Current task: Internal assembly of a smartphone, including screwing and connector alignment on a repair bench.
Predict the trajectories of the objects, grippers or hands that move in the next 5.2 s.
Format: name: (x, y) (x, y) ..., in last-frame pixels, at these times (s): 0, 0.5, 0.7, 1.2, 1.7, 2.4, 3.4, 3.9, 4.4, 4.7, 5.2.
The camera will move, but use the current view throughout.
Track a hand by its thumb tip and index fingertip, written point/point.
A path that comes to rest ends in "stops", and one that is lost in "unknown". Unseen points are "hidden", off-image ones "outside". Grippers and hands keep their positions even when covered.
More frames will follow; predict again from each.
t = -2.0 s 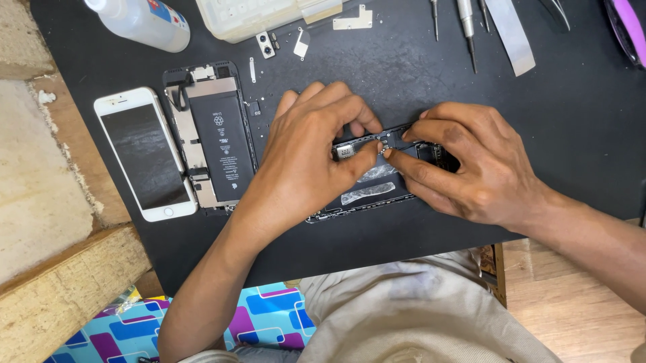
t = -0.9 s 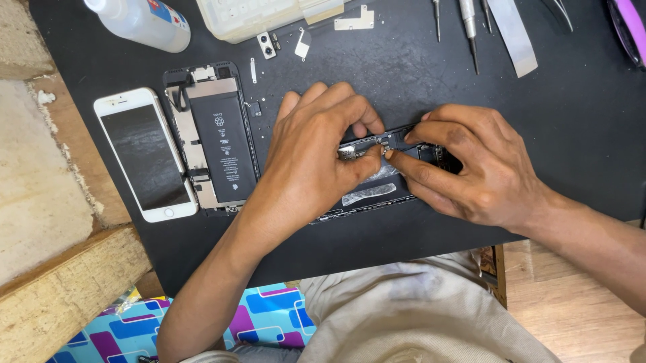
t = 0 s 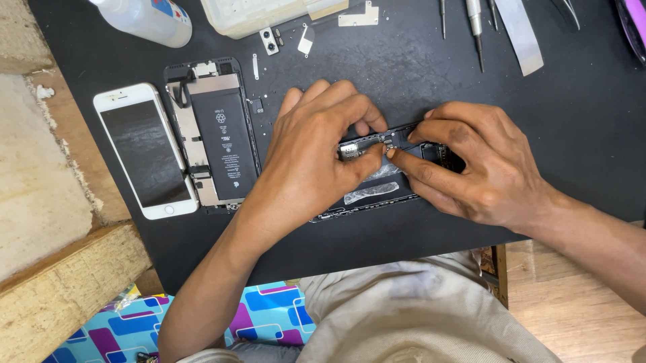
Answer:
right hand: (401, 157)/(399, 157) (405, 158)/(397, 157) (404, 158)/(398, 157) (404, 158)/(396, 157) (403, 158)/(397, 157) (403, 161)/(396, 156) (401, 158)/(396, 156) (403, 160)/(396, 157) (402, 158)/(396, 158) (414, 161)/(400, 150) (414, 160)/(407, 155)

